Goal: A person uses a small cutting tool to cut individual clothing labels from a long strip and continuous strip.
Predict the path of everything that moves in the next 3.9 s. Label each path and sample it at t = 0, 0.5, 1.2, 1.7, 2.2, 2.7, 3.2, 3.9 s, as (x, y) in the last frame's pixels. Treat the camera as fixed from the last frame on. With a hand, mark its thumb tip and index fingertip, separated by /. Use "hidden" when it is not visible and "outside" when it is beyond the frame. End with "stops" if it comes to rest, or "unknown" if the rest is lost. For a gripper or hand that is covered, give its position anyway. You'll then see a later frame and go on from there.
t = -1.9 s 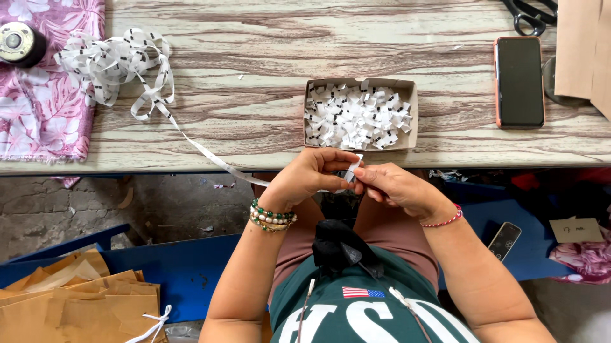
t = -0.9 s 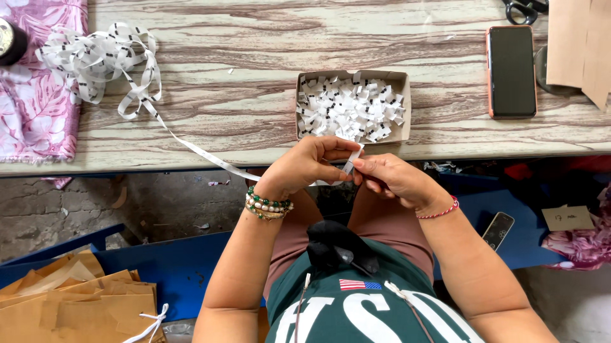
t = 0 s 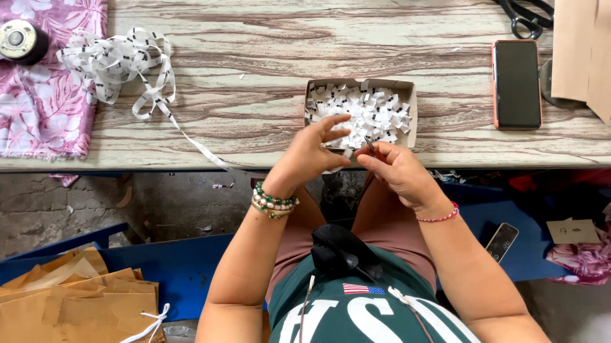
small red thread snips: (373, 151) (371, 159) (358, 176) (374, 166) (370, 145) (367, 184) (360, 180) (369, 148)
left hand: (347, 164)/(348, 115) (343, 175)/(353, 152) (345, 183)/(358, 157) (340, 152)/(343, 114) (352, 177)/(353, 150) (343, 187)/(354, 161) (347, 186)/(359, 159) (343, 160)/(348, 114)
right hand: (358, 154)/(358, 158) (372, 142)/(365, 159) (354, 166)/(358, 190) (370, 154)/(367, 178) (353, 152)/(354, 155) (364, 167)/(364, 192) (353, 167)/(357, 191) (357, 155)/(357, 158)

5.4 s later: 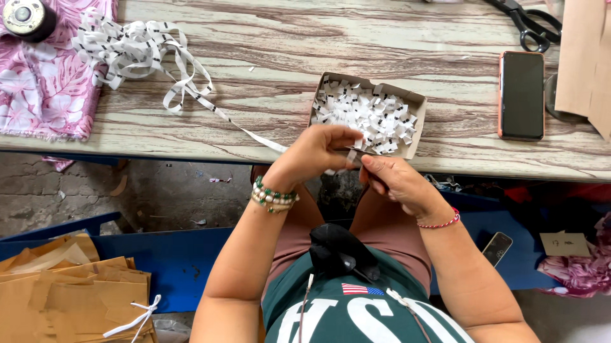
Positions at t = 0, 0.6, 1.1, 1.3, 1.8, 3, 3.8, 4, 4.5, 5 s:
long white printed label strip: (148, 59) (146, 58) (146, 57) (151, 60) (155, 61) (161, 62) (165, 67) stops
small red thread snips: (364, 158) (399, 153) (376, 133) (382, 133) (368, 175) (389, 157) (376, 170) (369, 178) (365, 171) (384, 155)
left hand: (353, 167)/(363, 135) (329, 156)/(327, 109) (355, 166)/(353, 120) (351, 172)/(359, 148) (347, 177)/(358, 148) (346, 149)/(351, 105) (344, 171)/(356, 146) (347, 175)/(359, 149) (351, 175)/(366, 149) (349, 156)/(350, 106)
right hand: (365, 154)/(363, 181) (383, 158)/(388, 150) (356, 145)/(360, 146) (363, 140)/(368, 144) (367, 158)/(364, 184) (383, 148)/(377, 162) (374, 152)/(365, 173) (362, 160)/(360, 184) (359, 158)/(361, 182) (375, 148)/(374, 162)

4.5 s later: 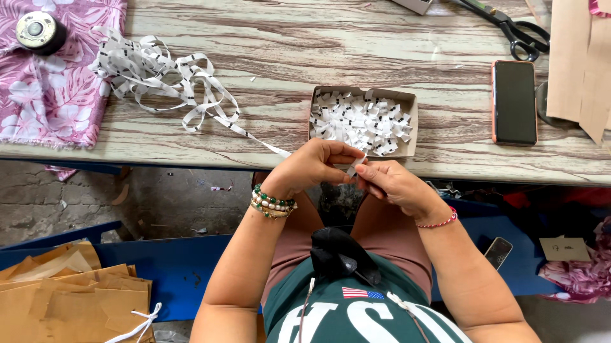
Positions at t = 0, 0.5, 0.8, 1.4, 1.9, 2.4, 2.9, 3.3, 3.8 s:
long white printed label strip: (172, 81) (174, 78) (177, 83) (184, 94) (186, 94) (187, 94) (185, 94) (188, 96) (188, 102)
small red thread snips: (364, 176) (382, 160) (377, 144) (368, 184) (366, 182) (361, 168) (381, 166) (375, 139) (378, 174)
left hand: (350, 180)/(364, 155) (348, 161)/(349, 113) (353, 173)/(361, 138) (344, 183)/(357, 157) (345, 183)/(358, 158) (350, 174)/(362, 148) (346, 160)/(351, 116) (348, 169)/(359, 141) (343, 175)/(356, 154)
right hand: (358, 164)/(360, 186) (374, 154)/(373, 167) (362, 152)/(365, 154) (363, 168)/(358, 190) (357, 165)/(357, 188) (359, 160)/(359, 183) (372, 152)/(368, 165) (361, 151)/(363, 152) (374, 155)/(365, 175)

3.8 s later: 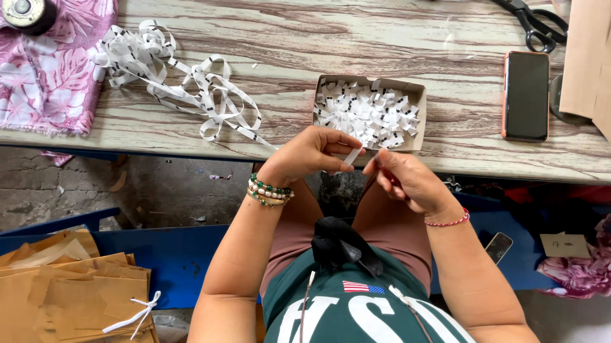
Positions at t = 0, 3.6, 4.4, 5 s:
long white printed label strip: (186, 88) (193, 85) (206, 101) (264, 59)
small red thread snips: (384, 168) (392, 134) (504, 128) (444, 131)
right hand: (380, 148)/(370, 169) (375, 141)/(378, 141) (482, 136)/(488, 138) (609, 193)/outside

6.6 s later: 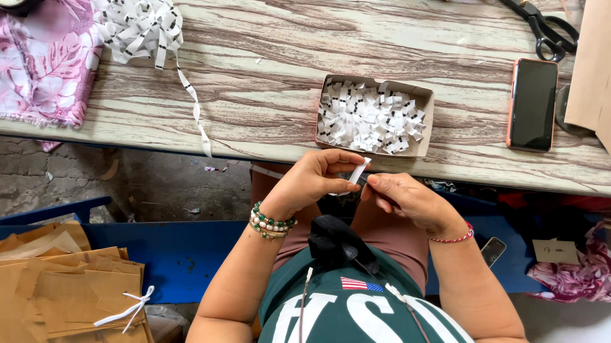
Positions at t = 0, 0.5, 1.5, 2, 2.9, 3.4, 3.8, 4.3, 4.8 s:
long white printed label strip: (150, 33) (153, 36) (149, 27) (147, 23) (142, 25) (139, 22) (138, 22) (141, 23) (141, 26)
small red thread snips: (374, 188) (370, 188) (412, 180) (431, 140) (383, 90) (383, 80) (399, 100) (404, 111) (393, 106)
left hand: (358, 189)/(365, 159) (360, 189)/(368, 162) (353, 153)/(358, 106) (308, 127)/(299, 109) stops
right hand: (370, 173)/(371, 199) (366, 175)/(369, 201) (409, 164)/(399, 181) (407, 141)/(414, 136) (368, 98)/(376, 99) (364, 89)/(366, 92) (388, 111)/(389, 112) (395, 120)/(397, 113) (385, 116)/(388, 117)

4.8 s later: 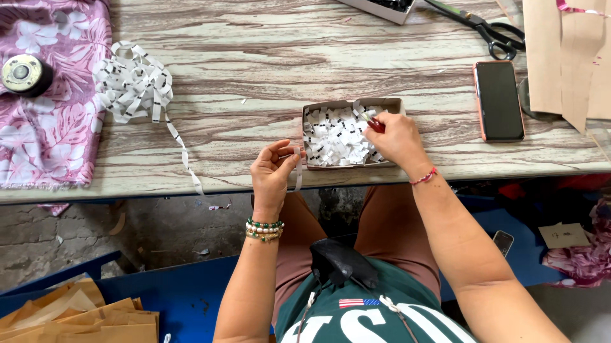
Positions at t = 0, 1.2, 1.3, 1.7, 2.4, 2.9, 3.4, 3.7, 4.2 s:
small red thread snips: (372, 122) (369, 123) (369, 125) (390, 128) (372, 151) (374, 197) (365, 196) (362, 192) (390, 165)
left hand: (297, 156)/(287, 140) (297, 155)/(288, 139) (297, 155)/(288, 139) (296, 155)/(286, 140) (353, 188)/(354, 169) (357, 202)/(363, 171) (355, 203)/(361, 173) (357, 202)/(363, 171) (356, 172)/(352, 129)
right hand: (367, 132)/(371, 132) (367, 137)/(372, 136) (368, 136)/(372, 136) (376, 136)/(379, 133) (354, 158)/(359, 167) (363, 181)/(372, 207) (359, 188)/(364, 207) (358, 185)/(363, 205) (386, 157)/(381, 173)

